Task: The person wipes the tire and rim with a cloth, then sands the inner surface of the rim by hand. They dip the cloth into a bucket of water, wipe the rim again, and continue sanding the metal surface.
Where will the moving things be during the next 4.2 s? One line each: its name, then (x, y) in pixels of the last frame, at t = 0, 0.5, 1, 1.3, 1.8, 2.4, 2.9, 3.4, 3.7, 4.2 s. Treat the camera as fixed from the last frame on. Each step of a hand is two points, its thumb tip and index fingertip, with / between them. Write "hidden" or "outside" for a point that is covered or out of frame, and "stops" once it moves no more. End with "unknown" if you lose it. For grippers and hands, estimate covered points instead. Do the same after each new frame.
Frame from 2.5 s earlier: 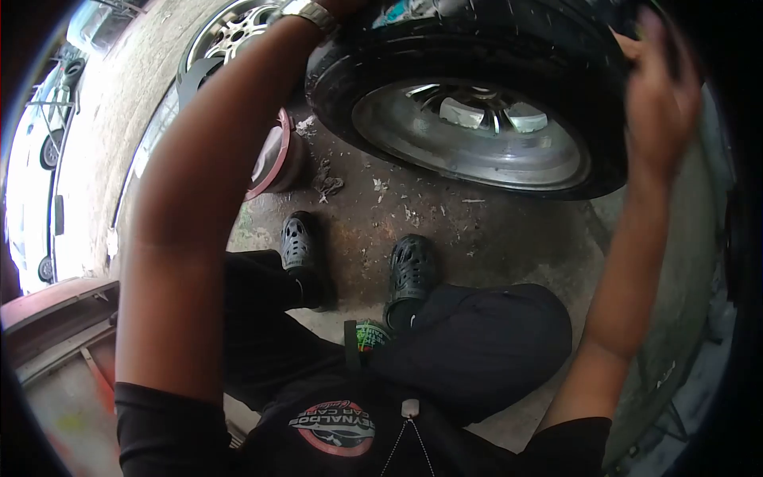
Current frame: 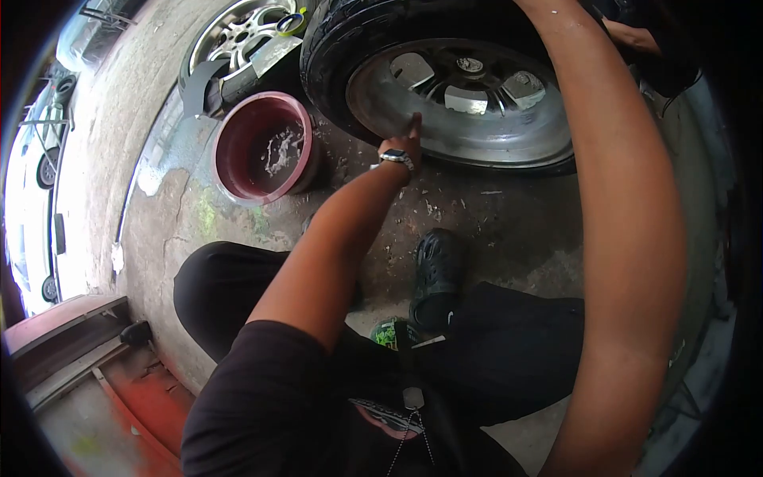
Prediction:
black tire on silver rim: (447, 74) (445, 73) (443, 73) (493, 54) (511, 64) (473, 49) (448, 47) (463, 45) (472, 47) (471, 50)
gray wiping cloth: (408, 168) (405, 172) (402, 176) (400, 179) (396, 183) (414, 179) (415, 177) (409, 173) (419, 171) (421, 171)

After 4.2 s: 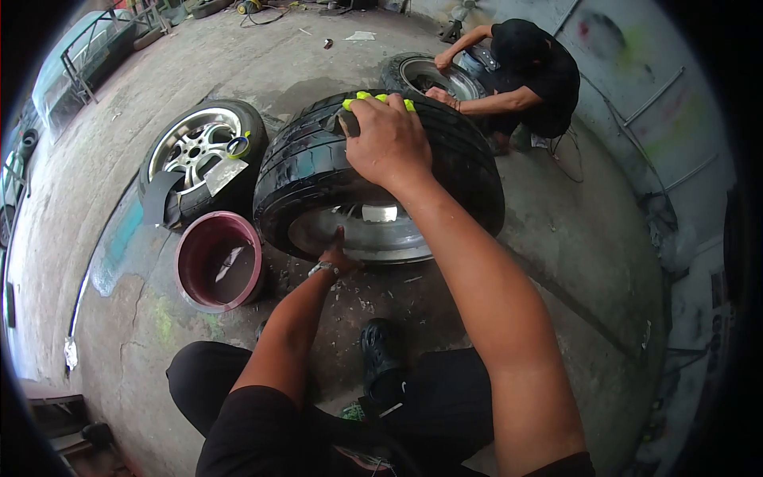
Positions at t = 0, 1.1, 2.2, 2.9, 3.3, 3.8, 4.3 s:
black tire on silver rim: (377, 181) (387, 176) (357, 178) (365, 196) (370, 207) (377, 224) (365, 211)
gray wiping cloth: (351, 272) (309, 282) (240, 246) hidden hidden hidden (325, 156)
small dark piece of sandpaper: (347, 123) (358, 122) hidden hidden hidden hidden (444, 261)
left hand: (364, 266)/(338, 225) (326, 279)/(322, 278) (247, 252)/(243, 241) unknown
right hand: (358, 127)/(358, 112) (351, 124)/(358, 107) (335, 89)/(343, 79) unknown

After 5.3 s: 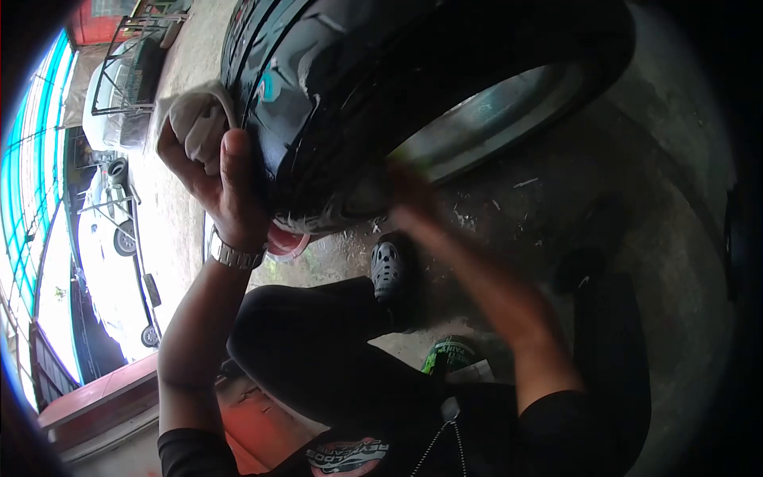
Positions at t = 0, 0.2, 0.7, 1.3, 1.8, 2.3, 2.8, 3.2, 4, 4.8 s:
black tire on silver rim: (417, 95) (412, 99) (402, 110) (401, 115) (404, 115) (402, 121) (396, 129) (395, 130) (394, 132) (388, 140)
gray wiping cloth: (200, 124) (199, 139) (195, 153) stops
small dark piece of sandpaper: (437, 159) (418, 157) (366, 203) (363, 181) (369, 165) (374, 161) (396, 158) (372, 163) (391, 163) (399, 155)
left hand: (228, 130)/(176, 109) (224, 147)/(178, 124) (216, 168)/(179, 140) (215, 162)/(176, 138) (222, 166)/(177, 141) (231, 167)/(176, 139) (241, 169)/(176, 141) (241, 165)/(179, 137) (219, 165)/(176, 139) (230, 179)/(173, 149)
right hand: (398, 172)/(394, 166) (408, 174)/(404, 165) (388, 219)/(385, 205) (379, 193)/(376, 172) (387, 170)/(384, 153) (381, 170)/(378, 161) (386, 167)/(383, 165) (384, 166)/(379, 163) (383, 174)/(385, 165) (388, 165)/(390, 158)

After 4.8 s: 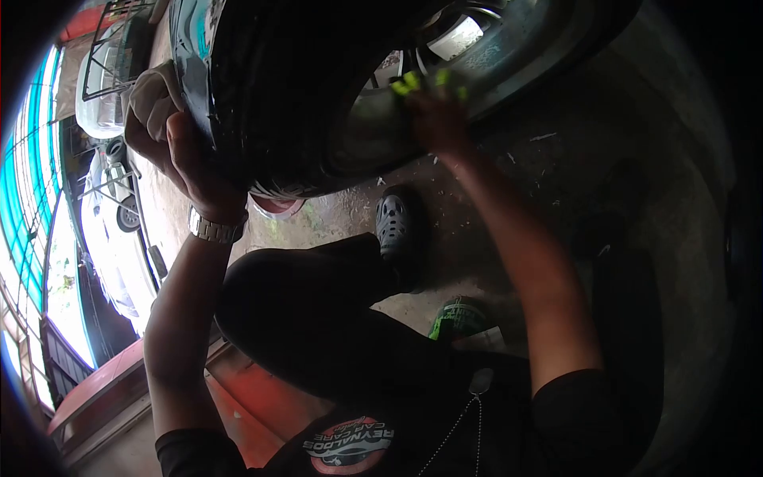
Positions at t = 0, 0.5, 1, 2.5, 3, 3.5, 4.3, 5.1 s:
black tire on silver rim: (387, 67) (383, 73) (384, 71) (371, 64) (377, 63) (375, 60) (381, 58) (384, 56)
left hand: (191, 123)/(134, 105) (189, 124)/(136, 106) (190, 120)/(139, 107) (193, 132)/(149, 116) (197, 128)/(143, 117) (187, 135)/(140, 121) (166, 129)/(171, 110) (181, 117)/(146, 100)
right hand: (391, 107)/(393, 100) (391, 106)/(387, 104) (388, 109)/(389, 101) (414, 111)/(408, 91) (398, 98)/(393, 86) (390, 106)/(385, 93) (384, 111)/(384, 99) (401, 102)/(393, 90)

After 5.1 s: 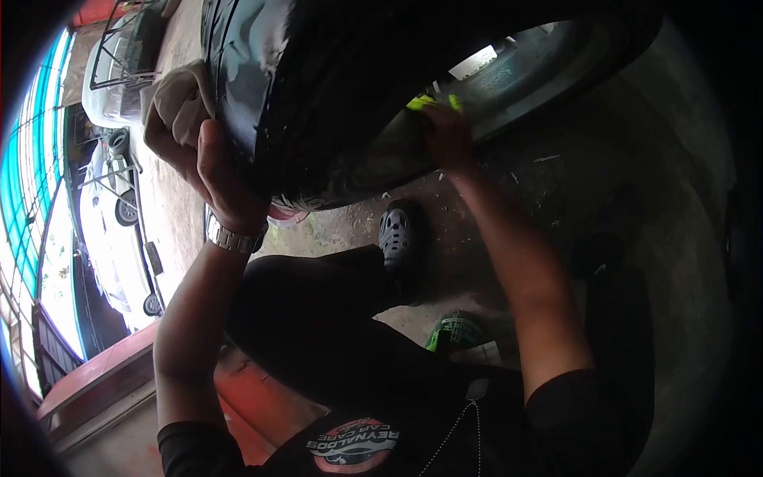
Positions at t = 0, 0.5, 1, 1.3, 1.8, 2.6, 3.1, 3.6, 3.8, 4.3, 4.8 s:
black tire on silver rim: (411, 79) (412, 78) (410, 77) (407, 76) (411, 77) (405, 76) (406, 73) (409, 66) (407, 67) stops
gray wiping cloth: (180, 104) (177, 102) (178, 92) (177, 92) (175, 93) (171, 115) (175, 117) (176, 113) (175, 115) stops
small dark piece of sandpaper: (417, 117) (420, 119) (389, 122) (403, 117) (383, 123) (422, 113) (390, 122) (377, 129) (413, 111) (403, 117) (376, 126)
left hand: (208, 119)/(167, 96) (221, 129)/(200, 113) (223, 125)/(176, 100) (190, 124)/(196, 101) (220, 123)/(173, 97) (231, 158)/(192, 139) (215, 143)/(193, 127) (205, 141)/(201, 118) (225, 141)/(196, 125) (237, 158)/(182, 143) (219, 149)/(187, 134)
right hand: (415, 119)/(407, 108) (411, 124)/(405, 111) (387, 127)/(392, 111) (397, 121)/(397, 105) (392, 125)/(390, 112) (416, 120)/(406, 106) (390, 122)/(386, 108) (385, 128)/(385, 114) (398, 120)/(397, 105) (393, 124)/(392, 108) (392, 126)/(386, 106)

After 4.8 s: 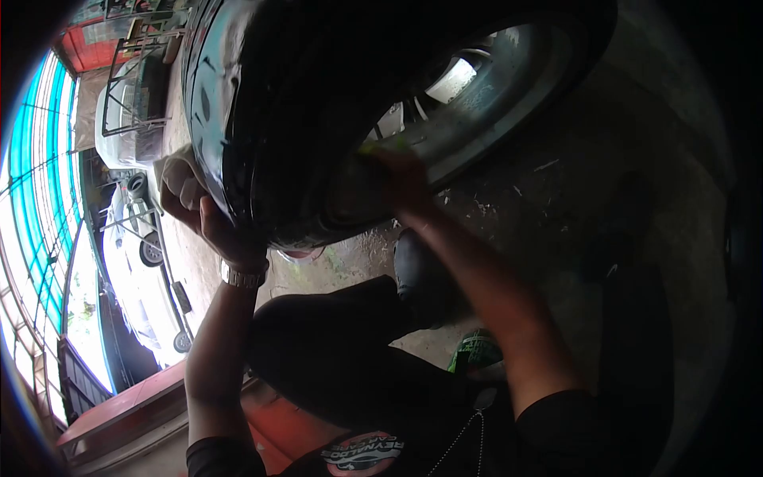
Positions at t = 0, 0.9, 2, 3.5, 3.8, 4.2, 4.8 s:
black tire on silver rim: (384, 101) (390, 101) (397, 82) (396, 92) (389, 101) (383, 104) (375, 113)
gray wiping cloth: (182, 180) (182, 180) (183, 171) (181, 156) (179, 177) (179, 184) (179, 185)
small dark piece of sandpaper: (370, 165) (373, 163) (398, 160) (431, 144) (397, 165) (402, 166) (353, 165)
left hand: (228, 203)/(197, 190) (213, 204)/(186, 185) (213, 185)/(180, 164) (214, 166)/(165, 148) (214, 187)/(181, 165) (240, 194)/(192, 171) (239, 194)/(208, 181)
right hand: (385, 162)/(376, 143) (383, 161)/(373, 146) (401, 156)/(394, 142) (418, 153)/(418, 142) (391, 171)/(387, 156) (380, 179)/(377, 158) (359, 162)/(351, 142)

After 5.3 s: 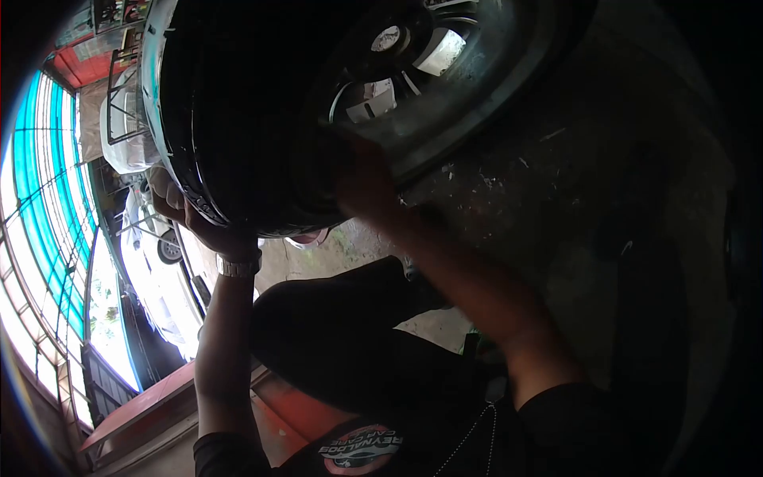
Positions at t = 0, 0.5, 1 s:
small dark piece of sandpaper: (335, 145) (383, 144) (318, 163)
left hand: (207, 190)/(187, 177) (209, 194)/(180, 183) (230, 199)/(182, 191)
right hand: (330, 150)/(330, 125) (373, 157)/(368, 142) (343, 173)/(342, 153)

